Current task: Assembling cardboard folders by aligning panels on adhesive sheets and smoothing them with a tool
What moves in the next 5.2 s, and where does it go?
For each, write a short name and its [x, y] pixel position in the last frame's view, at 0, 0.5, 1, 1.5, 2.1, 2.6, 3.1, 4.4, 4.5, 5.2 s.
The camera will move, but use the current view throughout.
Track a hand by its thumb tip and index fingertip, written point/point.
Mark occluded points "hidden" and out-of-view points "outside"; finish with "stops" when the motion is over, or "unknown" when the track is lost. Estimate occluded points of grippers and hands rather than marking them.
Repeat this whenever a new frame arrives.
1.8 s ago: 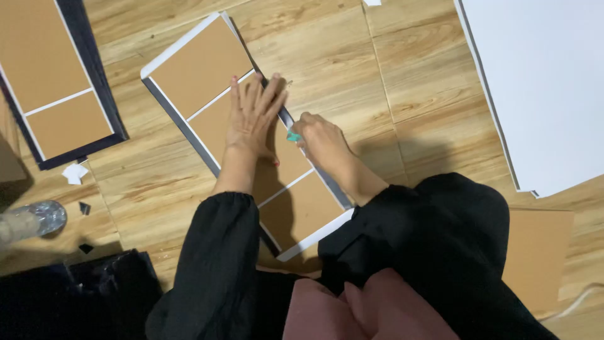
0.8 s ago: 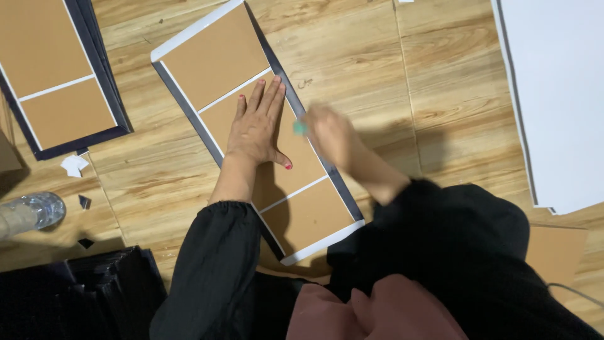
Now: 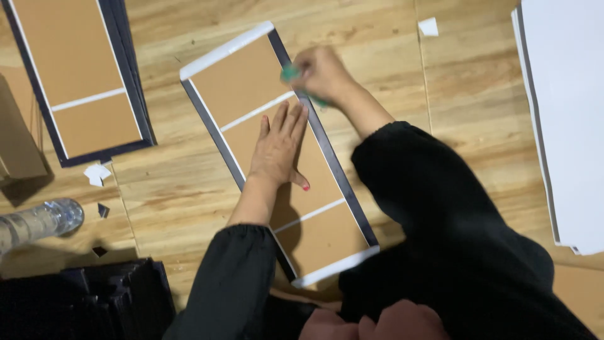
black-edged three-panel cardboard folder: [280, 156] [280, 156] [280, 156] [280, 156] [280, 156] [271, 149] [278, 148] [247, 195] stops
green smoothing tool: [296, 77] [278, 34] [288, 57] [308, 114] [360, 222] [420, 206] [440, 217] [440, 217] [440, 217] [357, 128]
left hand: [303, 191]/[304, 110] [304, 192]/[304, 110] [305, 193]/[303, 113] [308, 194]/[292, 109] [303, 192]/[268, 162] [247, 206]/[230, 208] [261, 193]/[253, 189] [350, 182]/[383, 165] [343, 185]/[373, 165] [322, 204]/[354, 157]
right hand: [289, 84]/[292, 77] [281, 43]/[282, 36] [291, 68]/[291, 58] [313, 121]/[311, 110] [367, 230]/[361, 220] [414, 213]/[435, 187] [378, 237]/[377, 213] [360, 210]/[359, 189] [358, 221]/[355, 201] [363, 137]/[363, 128]

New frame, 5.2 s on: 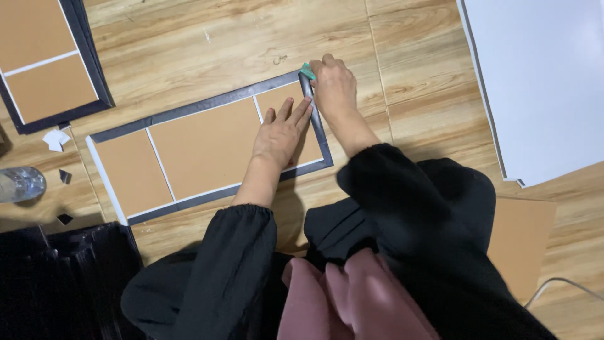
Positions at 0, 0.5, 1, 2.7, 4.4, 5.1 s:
black-edged three-panel cardboard folder: [208, 149] [208, 149] [208, 149] [191, 158] [218, 171] [218, 171]
green smoothing tool: [309, 73] [320, 163] [301, 68] [420, 159] [378, 132] [336, 169]
left hand: [284, 155]/[310, 104] [286, 144]/[309, 106] [285, 166]/[304, 106] outside [290, 150]/[318, 126] [281, 149]/[307, 124]
right hand: [316, 83]/[314, 73] [328, 170]/[322, 158] [305, 81]/[305, 66] [484, 100]/[386, 108] [370, 143]/[383, 122] [341, 175]/[340, 163]

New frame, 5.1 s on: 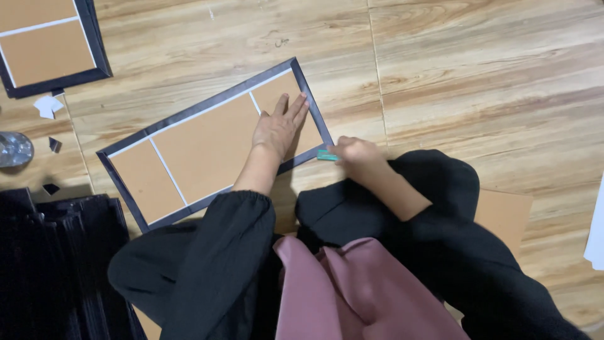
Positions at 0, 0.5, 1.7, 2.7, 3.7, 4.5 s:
black-edged three-panel cardboard folder: [212, 148] [212, 148] [212, 148] [223, 151] [254, 114] [251, 109]
green smoothing tool: [329, 155] [295, 82] [317, 116] [360, 142] [335, 105] [294, 79]
left hand: [277, 131]/[304, 109] [284, 130]/[306, 106] [271, 156]/[266, 105] [212, 172]/[174, 116] [223, 127]/[209, 136] [293, 138]/[277, 107]
right hand: [335, 159]/[334, 148] [304, 91]/[296, 79] [320, 123]/[319, 111] [358, 150]/[362, 128] [332, 113]/[335, 100] [296, 89]/[296, 73]

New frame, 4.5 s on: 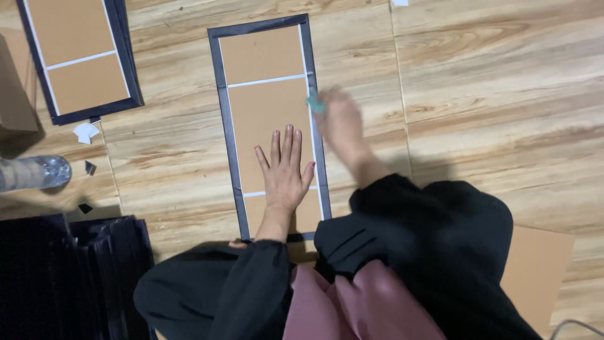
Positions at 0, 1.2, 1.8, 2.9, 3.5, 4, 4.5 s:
green smoothing tool: [316, 104] [300, 43] [370, 136] [374, 172] [374, 179] stops
left hand: [314, 163]/[298, 132] [318, 163]/[297, 128] [331, 150]/[308, 116] [277, 214]/[270, 184] [279, 224]/[274, 196] [278, 223]/[273, 199] [278, 223]/[273, 204]
right hand: [318, 114]/[318, 98] [304, 53]/[305, 44] [366, 146]/[371, 133] [378, 180]/[376, 169] [379, 189]/[377, 174] stops

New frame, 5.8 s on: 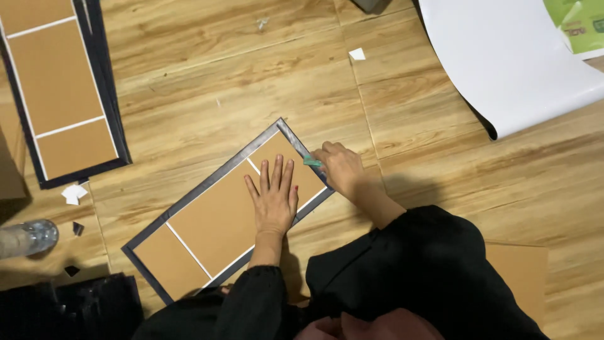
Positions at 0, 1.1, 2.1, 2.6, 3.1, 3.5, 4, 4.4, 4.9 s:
black-edged three-panel cardboard folder: [229, 215] [229, 215] [229, 215] [229, 215] [246, 222] [199, 175] [97, 70] [184, 62] [205, 20]
green smoothing tool: [314, 163] [350, 217] [326, 183] [365, 204] [388, 172] [393, 175] stops
left hand: [295, 187]/[292, 162] [263, 253]/[248, 222] [296, 185]/[281, 159] [289, 199]/[265, 162] [218, 248]/[186, 214] [158, 192]/[140, 169] [79, 98]/[62, 88] [122, 76]/[116, 66] [58, 168]/[47, 160]
right hand: [320, 170]/[315, 162] [362, 218]/[352, 209] [341, 182]/[330, 181] [363, 207]/[364, 196] [380, 183]/[396, 158] [327, 194]/[328, 167] [308, 188]/[311, 159] stops

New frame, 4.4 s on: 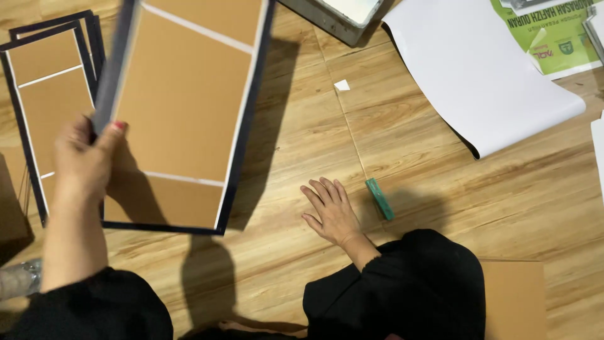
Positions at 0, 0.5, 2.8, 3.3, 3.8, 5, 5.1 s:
black-edged three-panel cardboard folder: [179, 104] [200, 62] [200, 62] [200, 62] [200, 62] [174, 61] [171, 63]
small stack of black-edged cardboard folders: [52, 118] [73, 115] outside outside hidden hidden hidden
left hand: [120, 123]/[115, 114] [58, 208]/[48, 201] outside unknown
right hand: [302, 214]/[303, 188] [303, 213]/[303, 186] outside outside [274, 265]/[268, 239] [300, 225]/[301, 191] [301, 225]/[301, 191]

